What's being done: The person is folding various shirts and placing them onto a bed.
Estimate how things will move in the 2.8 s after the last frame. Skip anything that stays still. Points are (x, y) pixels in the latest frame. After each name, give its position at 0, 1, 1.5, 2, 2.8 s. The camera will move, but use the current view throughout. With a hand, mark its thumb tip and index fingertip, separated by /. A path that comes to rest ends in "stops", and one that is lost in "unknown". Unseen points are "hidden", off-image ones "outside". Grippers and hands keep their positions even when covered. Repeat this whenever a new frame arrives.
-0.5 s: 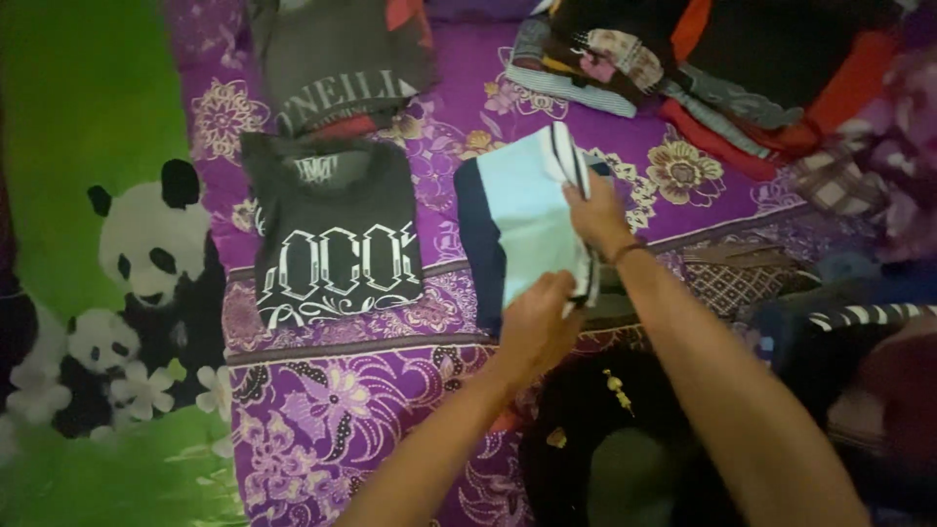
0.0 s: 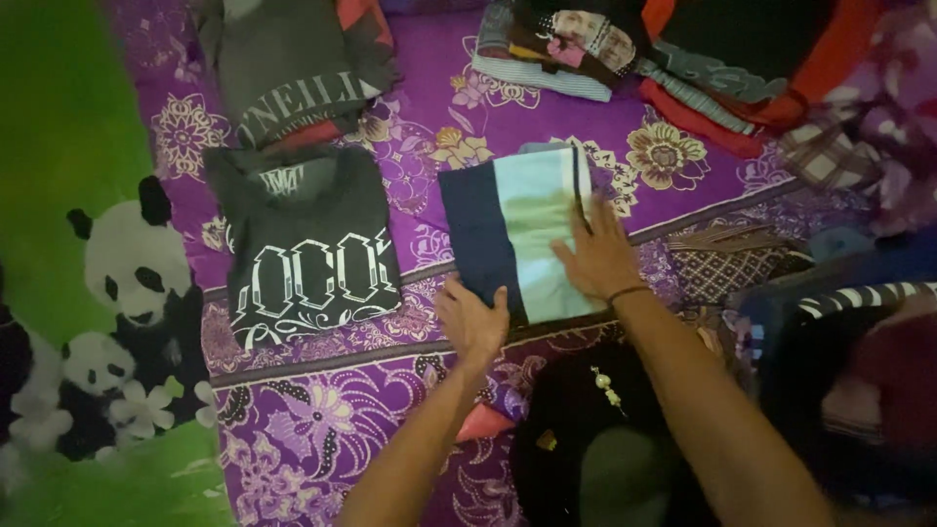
light blue and navy polo shirt: (524, 234) (504, 262) (296, 151) (280, 250) (290, 256)
left hand: (501, 290)/(451, 277) (460, 266)/(458, 251) (211, 154)/(233, 126) (251, 354)/(244, 326) (235, 288)/(195, 293)
right hand: (548, 245)/(563, 198) (492, 204)/(484, 188) (344, 137)/(330, 93) (348, 349)/(322, 314) (347, 241)/(380, 245)

